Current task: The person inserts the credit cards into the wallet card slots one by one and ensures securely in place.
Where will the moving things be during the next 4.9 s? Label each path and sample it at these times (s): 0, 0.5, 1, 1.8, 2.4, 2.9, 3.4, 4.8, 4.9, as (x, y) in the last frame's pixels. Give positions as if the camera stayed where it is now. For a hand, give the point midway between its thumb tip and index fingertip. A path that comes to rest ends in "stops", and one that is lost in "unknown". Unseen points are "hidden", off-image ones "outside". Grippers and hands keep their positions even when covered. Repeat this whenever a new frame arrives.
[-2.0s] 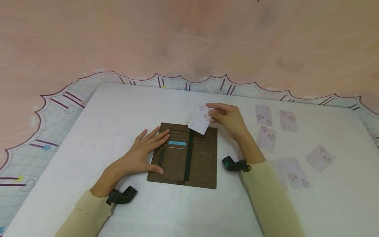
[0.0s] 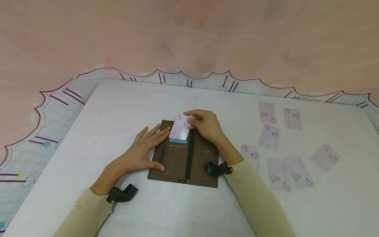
pale pink floral card: (180, 128) (180, 129) (180, 132) (180, 134) (179, 136) stops
right hand: (182, 116) (182, 119) (180, 123) (178, 129) (177, 132) stops

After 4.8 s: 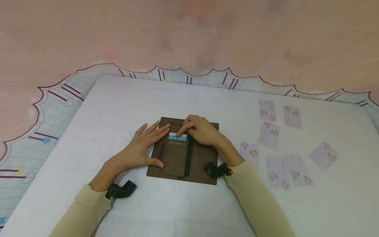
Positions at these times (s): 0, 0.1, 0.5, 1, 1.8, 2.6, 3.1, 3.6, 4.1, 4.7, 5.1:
right hand: (178, 132) (178, 132) (179, 130) (180, 127) (242, 145) (250, 157) (248, 159) (247, 157) (248, 151) (251, 143) (254, 138)

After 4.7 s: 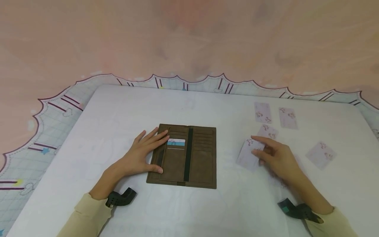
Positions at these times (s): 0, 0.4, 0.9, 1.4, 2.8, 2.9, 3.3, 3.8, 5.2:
pale pink floral card: (250, 154) (251, 150) (244, 140) (225, 133) (189, 119) (187, 119) (182, 121) (181, 123) (180, 127)
right hand: (248, 145) (251, 140) (244, 130) (226, 123) (193, 111) (191, 111) (186, 114) (186, 116) (183, 119)

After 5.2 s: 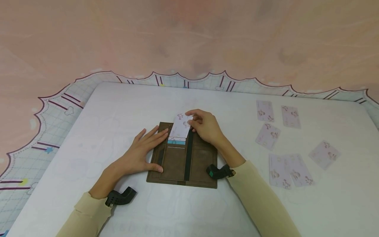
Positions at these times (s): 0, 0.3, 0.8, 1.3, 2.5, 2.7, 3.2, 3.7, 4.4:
pale pink floral card: (180, 126) (180, 126) (179, 128) (178, 129) (177, 131) (177, 132) stops
right hand: (183, 118) (183, 118) (180, 119) (178, 121) (177, 127) (177, 127) (177, 130) stops

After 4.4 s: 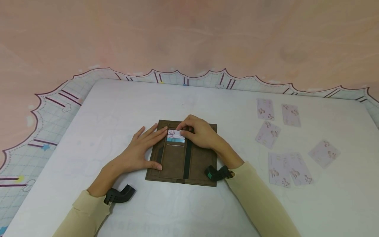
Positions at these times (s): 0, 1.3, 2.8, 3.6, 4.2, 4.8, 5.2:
right hand: (175, 131) (175, 132) (185, 121) (250, 101) (259, 105) stops

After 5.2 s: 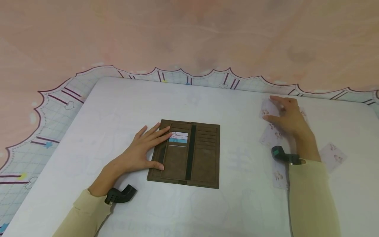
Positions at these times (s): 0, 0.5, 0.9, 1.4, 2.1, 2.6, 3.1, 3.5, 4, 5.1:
pale pink floral card: (269, 109) (271, 109) (274, 105) (255, 105) (209, 106) (189, 111) (186, 116) (186, 118) (183, 121) (180, 125)
right hand: (263, 106) (270, 102) (276, 97) (258, 97) (212, 95) (193, 102) (190, 109) (190, 111) (186, 113) (180, 117)

